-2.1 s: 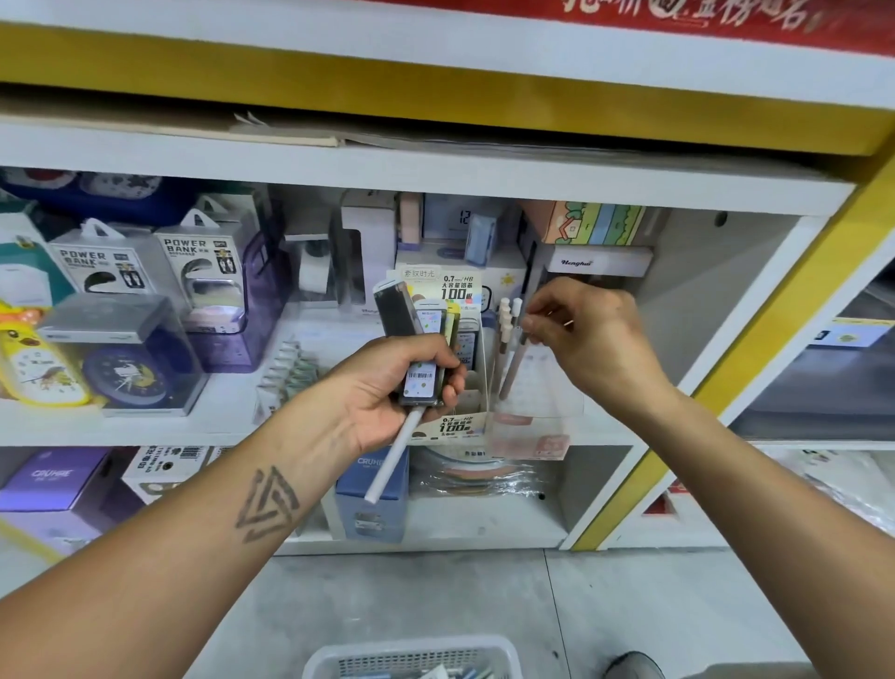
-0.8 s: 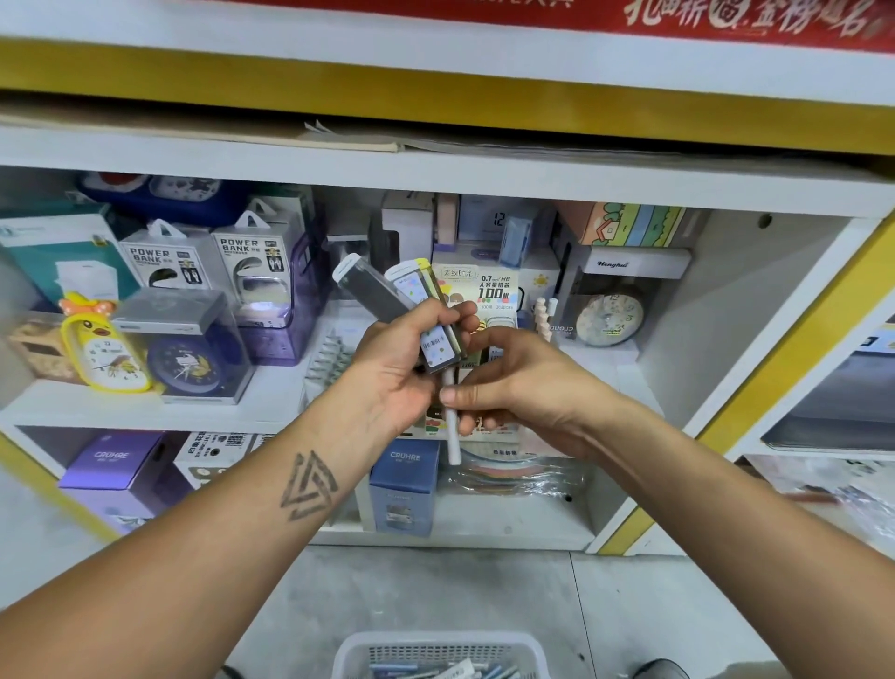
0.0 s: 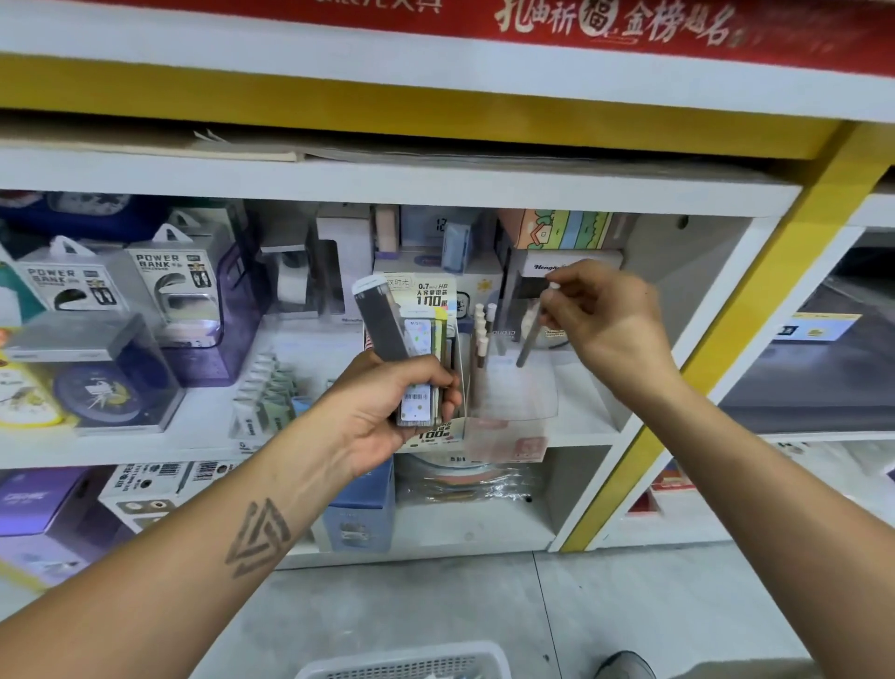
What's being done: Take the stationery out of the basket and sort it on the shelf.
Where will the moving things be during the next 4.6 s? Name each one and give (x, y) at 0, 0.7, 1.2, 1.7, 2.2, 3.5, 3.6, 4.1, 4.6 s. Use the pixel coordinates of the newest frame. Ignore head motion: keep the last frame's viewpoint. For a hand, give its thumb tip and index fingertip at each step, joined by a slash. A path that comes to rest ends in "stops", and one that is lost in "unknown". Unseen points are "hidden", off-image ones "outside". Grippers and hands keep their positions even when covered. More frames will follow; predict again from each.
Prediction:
grey mechanical pencil: (536, 326) (493, 343) hidden hidden hidden hidden hidden hidden hidden
white-capped pencil lead case: (382, 322) (391, 331) (401, 367) (424, 347) (438, 351) (439, 351) (439, 353) hidden hidden
yellow-capped pencil lead case: (418, 368) (423, 382) (423, 413) (298, 377) (322, 378) (359, 378) (362, 380) (387, 387) (435, 340)
yellow-capped pencil lead case: hidden hidden hidden hidden hidden (330, 366) (335, 365) (357, 358) (313, 358)
white eraser: hidden hidden hidden hidden hidden (310, 362) (315, 364) (333, 366) (292, 354)
left hand: (450, 391)/(455, 377) (451, 411)/(454, 395) (429, 456)/(431, 427) (331, 386)/(322, 379) (341, 371)/(353, 371) (360, 363)/(372, 369) (365, 366)/(375, 367) (385, 362)/(393, 363) (338, 354)/(343, 351)
right hand: (549, 297)/(546, 283) (506, 321)/(504, 321) (401, 322)/(411, 316) (430, 317)/(439, 303) (444, 323)/(441, 315) (442, 318)/(445, 309) (442, 328)/(445, 322) (390, 343)/(398, 335) (447, 315)/(440, 306)

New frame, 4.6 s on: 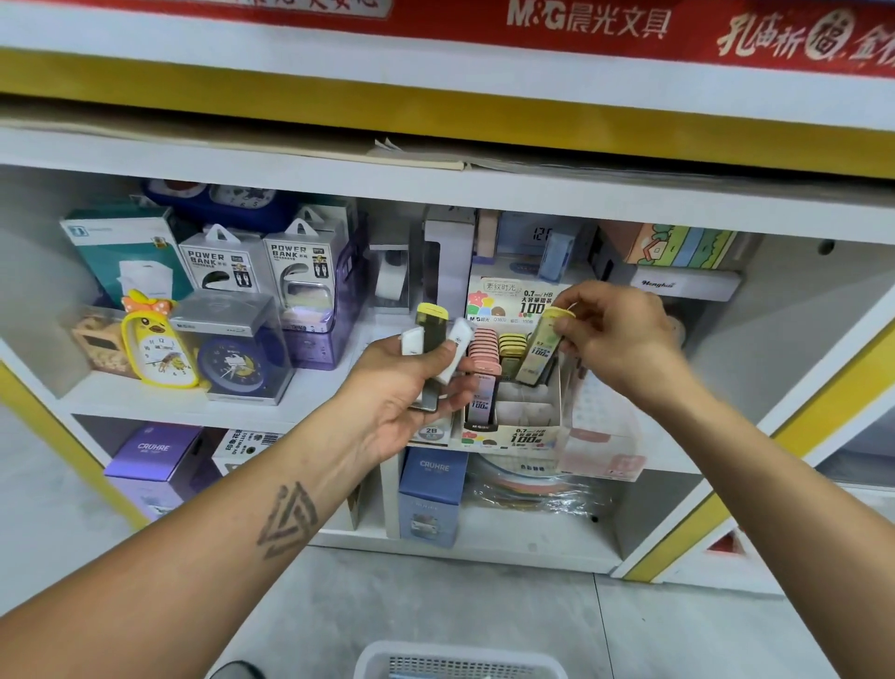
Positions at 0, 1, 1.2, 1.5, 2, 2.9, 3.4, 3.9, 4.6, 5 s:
yellow-capped pencil lead case: (541, 347) (521, 364) (517, 368) (509, 374) hidden hidden hidden hidden hidden hidden
yellow-capped pencil lead case: (431, 353) (455, 355) (476, 364) (534, 347) (526, 360) hidden hidden hidden hidden hidden
white eraser: (454, 350) (482, 376) (500, 395) (463, 393) (444, 368) (418, 369) (416, 361) (440, 363) (437, 370) (438, 381)
white eraser: (413, 347) (439, 360) (458, 369) (434, 375) (413, 358) (375, 358) (328, 381) (330, 376) (350, 380) (356, 382)
left hand: (456, 351)/(458, 349) (487, 378)/(484, 364) (498, 397)/(500, 381) (465, 394)/(471, 381) (435, 390)/(442, 357) (406, 390)/(409, 358) (346, 340)/(363, 351) (333, 353)/(370, 364) (350, 378)/(357, 354) (352, 391)/(364, 354)
right hand: (558, 324)/(552, 314) (491, 324)/(487, 330) (495, 327)/(494, 330) (567, 308)/(563, 301) (527, 347)/(530, 332) (450, 340)/(443, 322) (435, 341)/(426, 328) (440, 343)/(434, 341) (438, 356)/(430, 353) (441, 362)/(432, 360)

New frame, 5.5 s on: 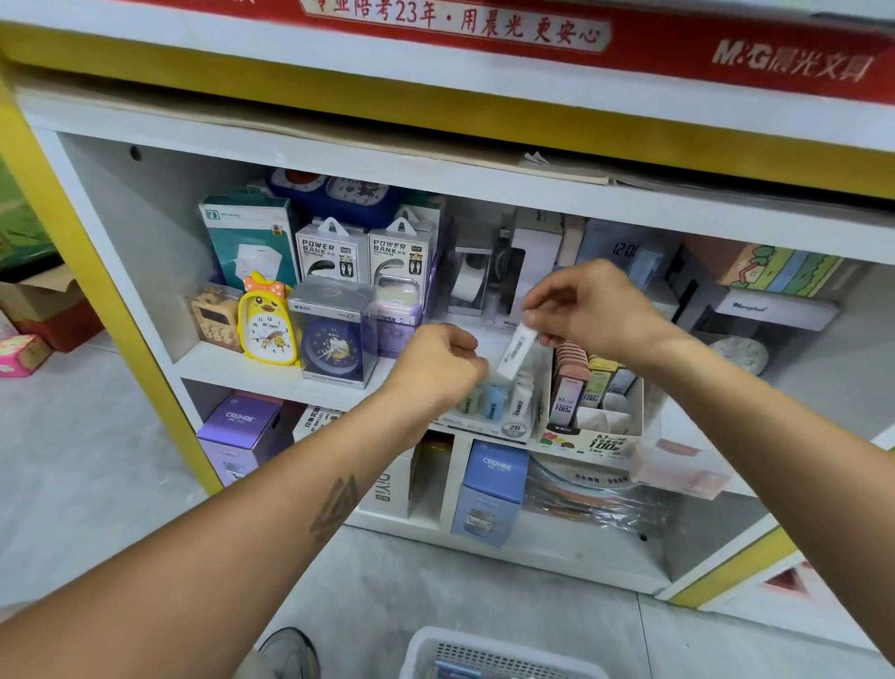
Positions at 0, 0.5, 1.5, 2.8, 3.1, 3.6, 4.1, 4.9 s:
white eraser: (516, 351) (524, 368) hidden hidden hidden hidden hidden hidden
pink mechanical pencil: hidden hidden hidden hidden hidden outside (583, 663) (770, 384)
blue eraser: hidden hidden hidden hidden hidden outside outside (632, 466)
white-capped pencil lead case: hidden hidden hidden hidden hidden outside outside (621, 429)
left hand: (482, 361)/(478, 342) (474, 423)/(480, 377) (512, 501)/(521, 488) outside outside outside outside (655, 433)/(650, 437)
right hand: (528, 321)/(525, 314) (536, 353)/(526, 349) (570, 487)/(544, 476) outside outside outside (592, 634)/(589, 637) (823, 341)/(818, 327)

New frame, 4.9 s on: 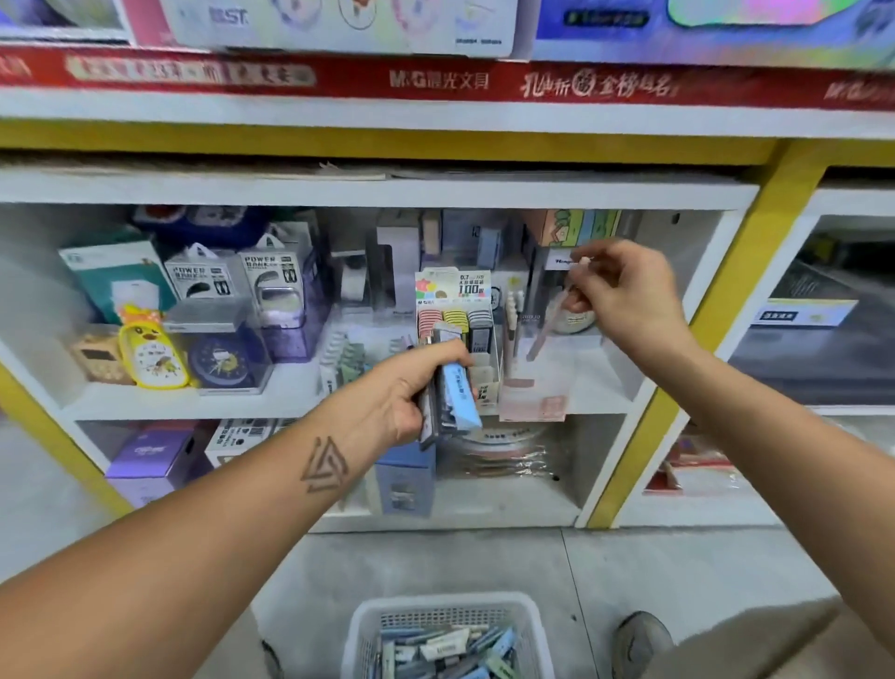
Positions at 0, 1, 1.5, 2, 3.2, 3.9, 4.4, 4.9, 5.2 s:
pink mechanical pencil: (554, 314) (509, 335) hidden hidden hidden hidden hidden hidden hidden
blue eraser: (460, 398) (461, 377) (421, 321) (420, 330) (371, 366) hidden hidden hidden hidden
white-capped pencil lead case: (447, 371) (447, 357) (387, 335) (327, 326) (294, 355) (363, 337) (476, 313) (480, 337) (476, 337)
white-capped pencil lead case: hidden hidden hidden hidden hidden (350, 369) (401, 331) (421, 339) (425, 341)
white-capped pencil lead case: hidden hidden hidden hidden hidden hidden (394, 354) (412, 353) (414, 351)
white-capped pencil lead case: (428, 413) (433, 396) (368, 372) (309, 370) (269, 399) (325, 384) (371, 372) (389, 378) (390, 380)
left hand: (475, 369)/(468, 371) (475, 343)/(469, 349) (396, 312)/(405, 326) (336, 308)/(334, 317) (304, 334)/(310, 345) (362, 315)/(374, 328) (405, 328)/(413, 326) (425, 331)/(431, 329) (429, 335)/(437, 331)
right hand: (577, 273)/(573, 263) (500, 319)/(500, 320) (433, 343)/(429, 324) (430, 326)/(426, 311) (373, 347)/(369, 348) (372, 318)/(375, 311) (482, 294)/(484, 284) (483, 318)/(483, 308) (480, 305)/(481, 315)

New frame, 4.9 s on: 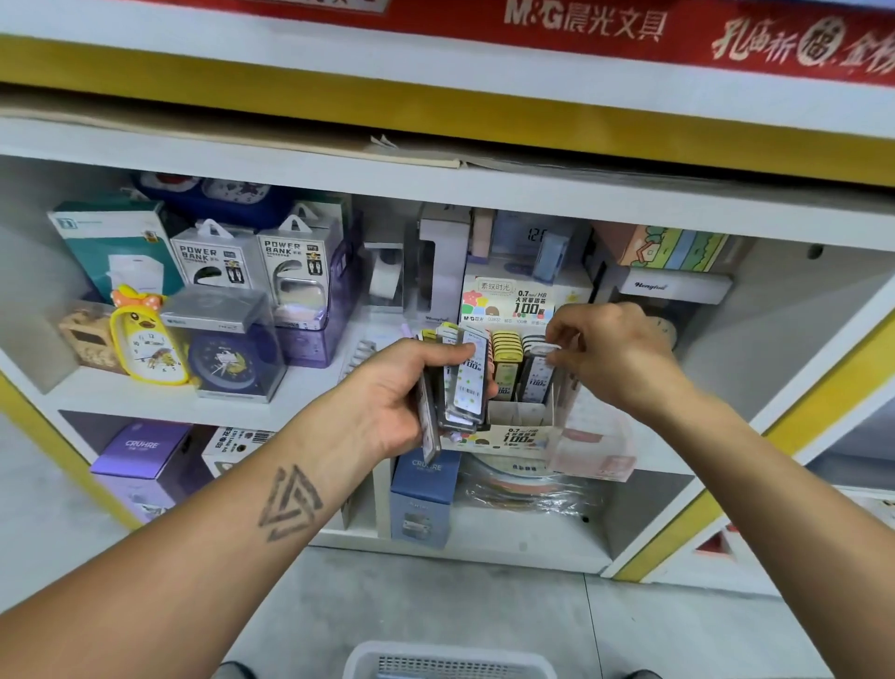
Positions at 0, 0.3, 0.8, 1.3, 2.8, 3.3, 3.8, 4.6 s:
white-capped pencil lead case: (471, 372) (477, 376) (550, 349) (538, 375) hidden hidden hidden hidden
white-capped pencil lead case: (454, 385) (458, 384) (455, 381) (475, 391) hidden (535, 383) (535, 383) hidden
yellow-capped pencil lead case: hidden hidden hidden (459, 368) (493, 382) (517, 361) (505, 376) (503, 379)
yellow-capped pencil lead case: hidden hidden hidden hidden (469, 377) (430, 370) (441, 383) (543, 369)
yellow-capped pencil lead case: hidden hidden hidden hidden (449, 377) (404, 370) (412, 376) (418, 389)
purple mechanical pencil: hidden (424, 382) (415, 384) (426, 386) (438, 386) (399, 389) stops
white-capped pencil lead case: (427, 417) (428, 421) (421, 422) (427, 421) (432, 429) (395, 420) stops
left hand: (478, 364)/(483, 359) (483, 372)/(491, 364) (479, 360)/(485, 371) (479, 376)/(494, 376) (492, 376)/(508, 375) (434, 369)/(448, 369) (444, 380)/(460, 381) (431, 383)/(451, 382)
right hand: (546, 350)/(547, 337) (544, 334)/(542, 345) (560, 315)/(564, 296) (550, 344)/(548, 347) (501, 348)/(506, 332) (527, 345)/(526, 328) (518, 345)/(515, 347) (542, 327)/(545, 323)

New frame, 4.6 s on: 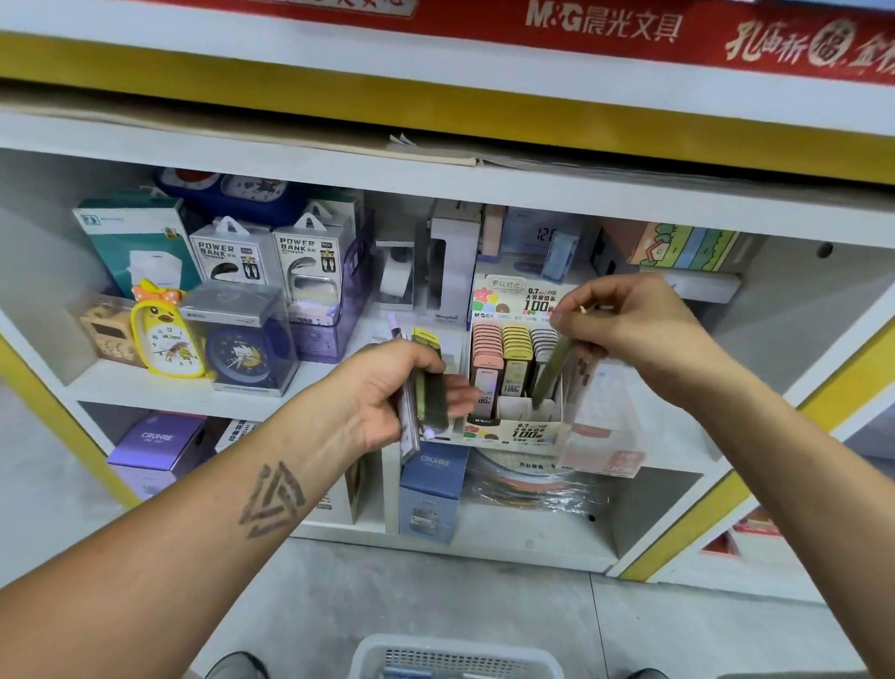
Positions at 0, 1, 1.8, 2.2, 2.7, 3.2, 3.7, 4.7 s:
yellow-capped pencil lead case: (554, 364) (513, 376) (513, 376) (513, 376) hidden hidden hidden hidden
yellow-capped pencil lead case: (431, 382) (474, 398) (547, 363) (528, 380) (518, 388) (512, 389) (512, 389) hidden
purple mechanical pencil: (411, 385) (446, 391) (448, 395) (451, 391) (463, 395) (474, 344) (547, 355) (615, 353)
white-capped pencil lead case: (407, 417) (429, 430) (411, 416) (415, 417) (415, 419) (350, 394) (408, 392) (553, 392)
left hand: (444, 377)/(463, 376) (486, 397)/(504, 387) (450, 395)/(464, 387) (455, 392)/(468, 385) (471, 404)/(487, 394) (409, 343)/(402, 351) (411, 349)/(425, 350) (561, 363)/(553, 354)
right hand: (553, 323)/(556, 319) (497, 335)/(497, 334) (568, 327)/(560, 310) (537, 343)/(542, 338) (512, 342)/(519, 339) (486, 302)/(485, 288) (576, 281)/(573, 279) (641, 327)/(643, 329)

